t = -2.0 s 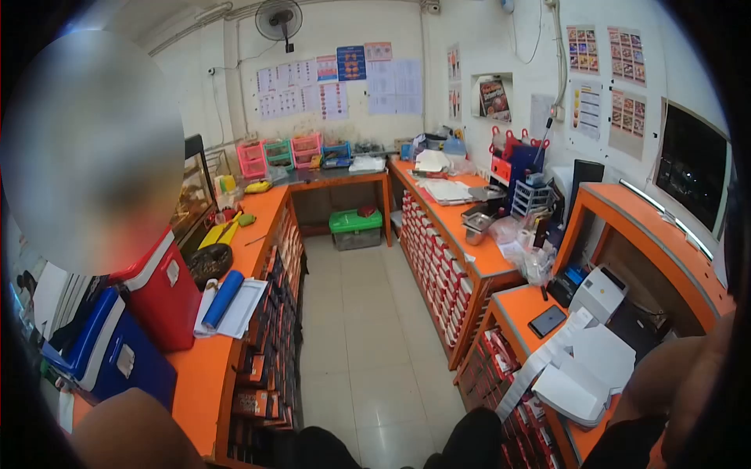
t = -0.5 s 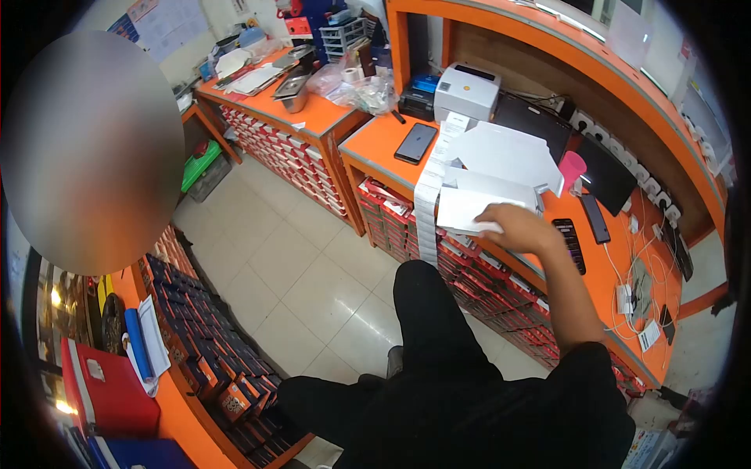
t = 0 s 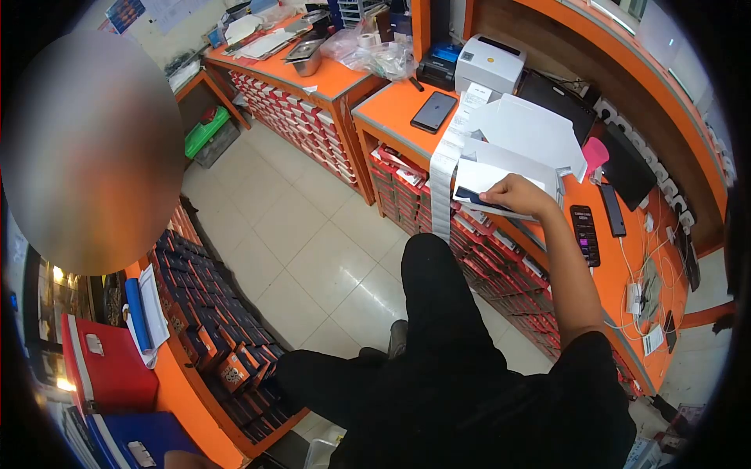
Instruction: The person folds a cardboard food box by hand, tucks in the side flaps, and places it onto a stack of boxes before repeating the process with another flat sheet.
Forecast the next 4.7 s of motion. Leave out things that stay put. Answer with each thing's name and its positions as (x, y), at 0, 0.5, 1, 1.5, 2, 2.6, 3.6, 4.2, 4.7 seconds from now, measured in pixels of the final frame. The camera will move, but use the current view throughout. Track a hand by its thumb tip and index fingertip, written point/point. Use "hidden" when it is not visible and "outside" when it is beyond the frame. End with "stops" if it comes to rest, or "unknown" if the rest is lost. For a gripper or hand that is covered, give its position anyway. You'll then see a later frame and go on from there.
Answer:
blue and orange cardboard food box: hidden (514, 153) (515, 155) (460, 105) (341, 370) (345, 352) (312, 341) (308, 335) (303, 316)

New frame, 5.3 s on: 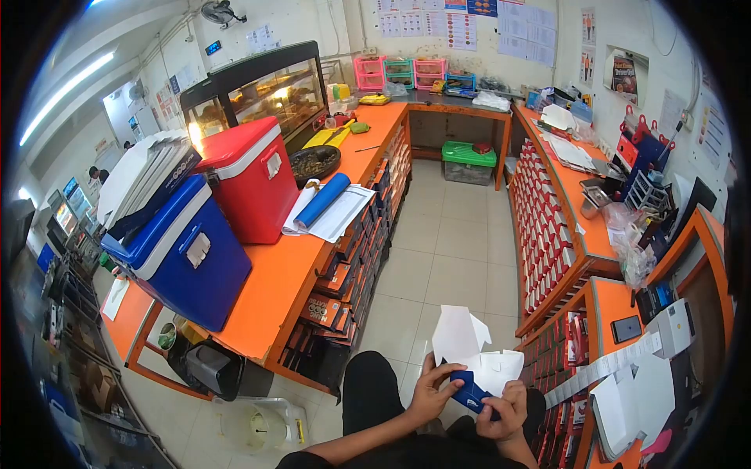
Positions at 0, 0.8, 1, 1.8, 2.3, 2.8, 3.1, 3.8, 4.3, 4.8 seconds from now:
blue and orange cardboard food box: (474, 366) (472, 420) (472, 419) (474, 406) (483, 383) (472, 380) (470, 383) (472, 393) (450, 420) (449, 425)
left hand: (463, 381)/(464, 367) (470, 411)/(488, 387) (470, 423)/(485, 387) (474, 408)/(480, 380) (465, 392)/(459, 370) (426, 359)/(440, 360) (418, 363)/(432, 357) (437, 402)/(429, 368) (428, 420)/(432, 399) (424, 431)/(433, 401)
right hand: (490, 403)/(489, 398) (490, 402)/(491, 400) (490, 401)/(494, 401) (494, 400)/(500, 400) (523, 384)/(526, 375) (496, 412)/(512, 379) (503, 404)/(525, 376) (503, 416)/(524, 376) (478, 436)/(485, 412) (474, 443)/(485, 413)

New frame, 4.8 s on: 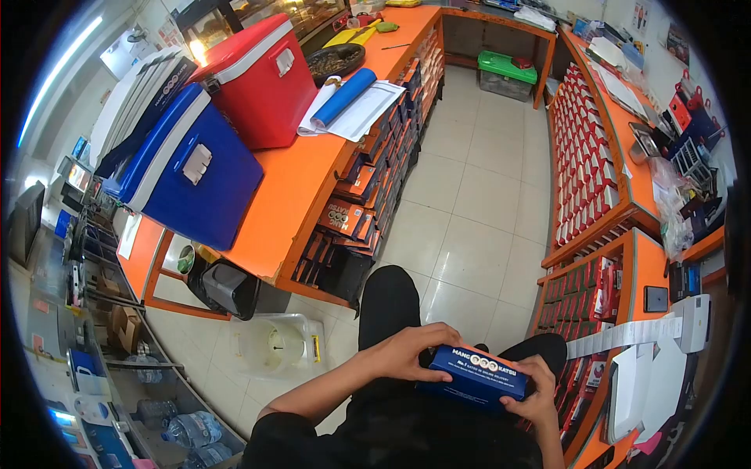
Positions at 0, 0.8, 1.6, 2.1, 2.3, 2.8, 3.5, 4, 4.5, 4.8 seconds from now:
blue and orange cardboard food box: (475, 374) (473, 389) (434, 331) (332, 248) (333, 230) (341, 210) stops
blue and orange cardboard food box: (648, 387) (648, 387) (648, 387) (648, 387) (648, 387) (648, 385) (648, 386) (664, 377) (520, 314) (482, 356)
left hand: (447, 378)/(461, 342) (455, 380)/(479, 371) (413, 319)/(421, 306) (327, 266)/(335, 266) (330, 239)/(331, 243) (337, 228)/(342, 232) (349, 268)/(357, 268) (356, 261)/(357, 258) (483, 355)/(516, 340) (471, 368)/(473, 359)
right hand: (497, 397)/(514, 363) (509, 388)/(493, 371) (460, 378)/(472, 345) (487, 366)/(494, 345) (489, 370)/(497, 350) (634, 361)/(646, 355) (626, 375)/(619, 382) (660, 381)/(668, 373) (530, 379)/(533, 361) (513, 360)/(523, 343)

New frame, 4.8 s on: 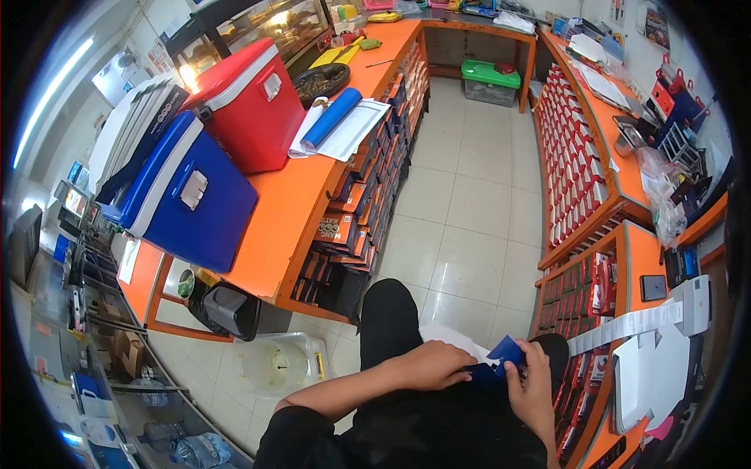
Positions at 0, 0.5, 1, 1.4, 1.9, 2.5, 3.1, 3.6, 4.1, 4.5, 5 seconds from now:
blue and orange cardboard food box: (479, 359) (479, 371) (466, 371) (467, 368) (494, 349) (499, 324) (483, 313) (488, 339) (488, 371) (490, 369) (502, 350)
left hand: (469, 371)/(471, 363) (471, 379)/(473, 383) (471, 373)/(469, 380) (471, 370)/(469, 372) (463, 319)/(469, 298) (468, 351)/(472, 330) (475, 340)/(467, 321) (442, 332)/(450, 292) (479, 376)/(500, 345) (478, 377)/(499, 337) (481, 372)/(509, 339)
right hand: (509, 360)/(517, 343) (504, 375)/(512, 370) (485, 371)/(492, 363) (485, 368)/(488, 359) (508, 356)/(519, 339) (506, 366)/(512, 357) (495, 366)/(495, 358) (506, 364)/(510, 352) (500, 365)/(508, 355) (503, 363)/(509, 355) (509, 374)/(512, 368)

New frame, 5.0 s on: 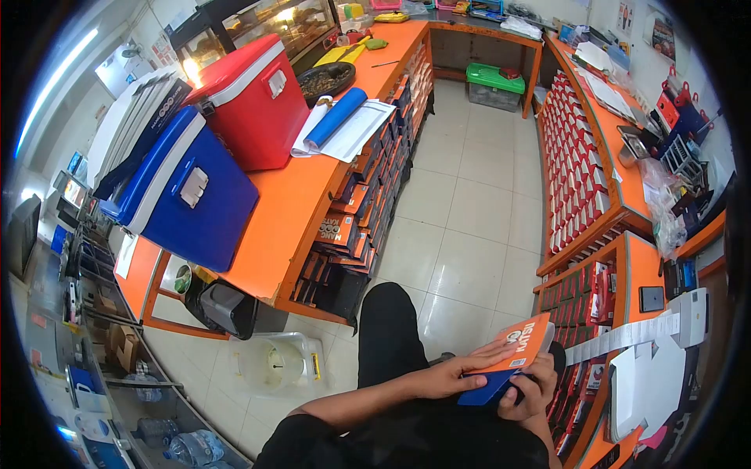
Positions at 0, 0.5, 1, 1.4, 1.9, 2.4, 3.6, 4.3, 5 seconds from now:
blue and orange cardboard food box: (507, 361) (516, 357) (511, 364) (502, 371) (510, 360) (510, 350) (506, 318) (503, 323) (508, 346)
left hand: (484, 382)/(511, 348) (488, 379)/(508, 350) (482, 390)/(506, 369) (489, 378)/(496, 349) unknown
right hand: (510, 383)/(514, 378) (507, 377)/(511, 374) (511, 375)/(515, 370) (510, 375)/(513, 372) (510, 384)/(515, 383) (504, 387)/(513, 392) (488, 379)/(516, 349) (491, 375)/(509, 359) (521, 361)/(524, 349)

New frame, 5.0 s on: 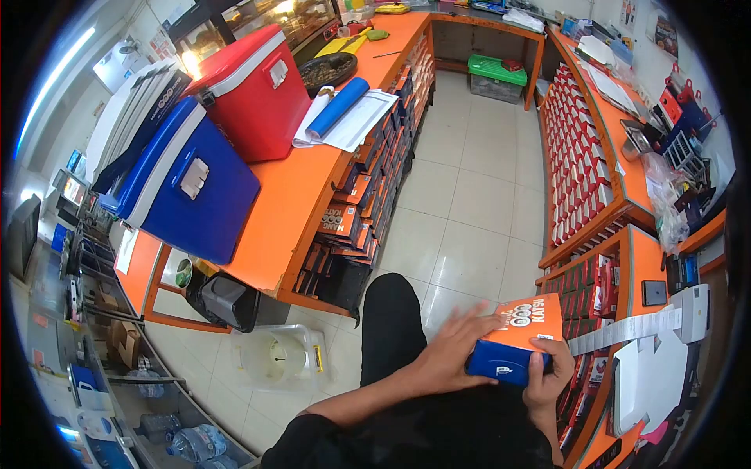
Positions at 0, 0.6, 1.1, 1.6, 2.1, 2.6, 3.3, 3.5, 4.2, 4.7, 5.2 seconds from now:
blue and orange cardboard food box: (516, 338) (507, 331) (510, 333) (510, 342) (514, 348) (512, 346) (507, 334) (511, 333) (509, 322) (485, 370) (483, 373)
left hand: (491, 370)/(502, 316) (462, 336)/(454, 291) (450, 304)/(463, 295) (457, 310)/(466, 307) (469, 312)/(476, 316) (468, 314)/(474, 310) (457, 310)/(468, 304) (456, 310)/(466, 302) (458, 332)/(445, 294) (460, 368)/(471, 333) (463, 367)/(471, 332)
right hand: (529, 352)/(533, 340) (590, 331)/(580, 306) (540, 397)/(582, 322) (566, 346)/(573, 325) (558, 348)/(580, 318) (569, 362)/(560, 341) (548, 371)/(555, 333) (549, 363)/(567, 332) (546, 358)/(565, 306) (516, 390)/(527, 343) (519, 382)/(526, 342)

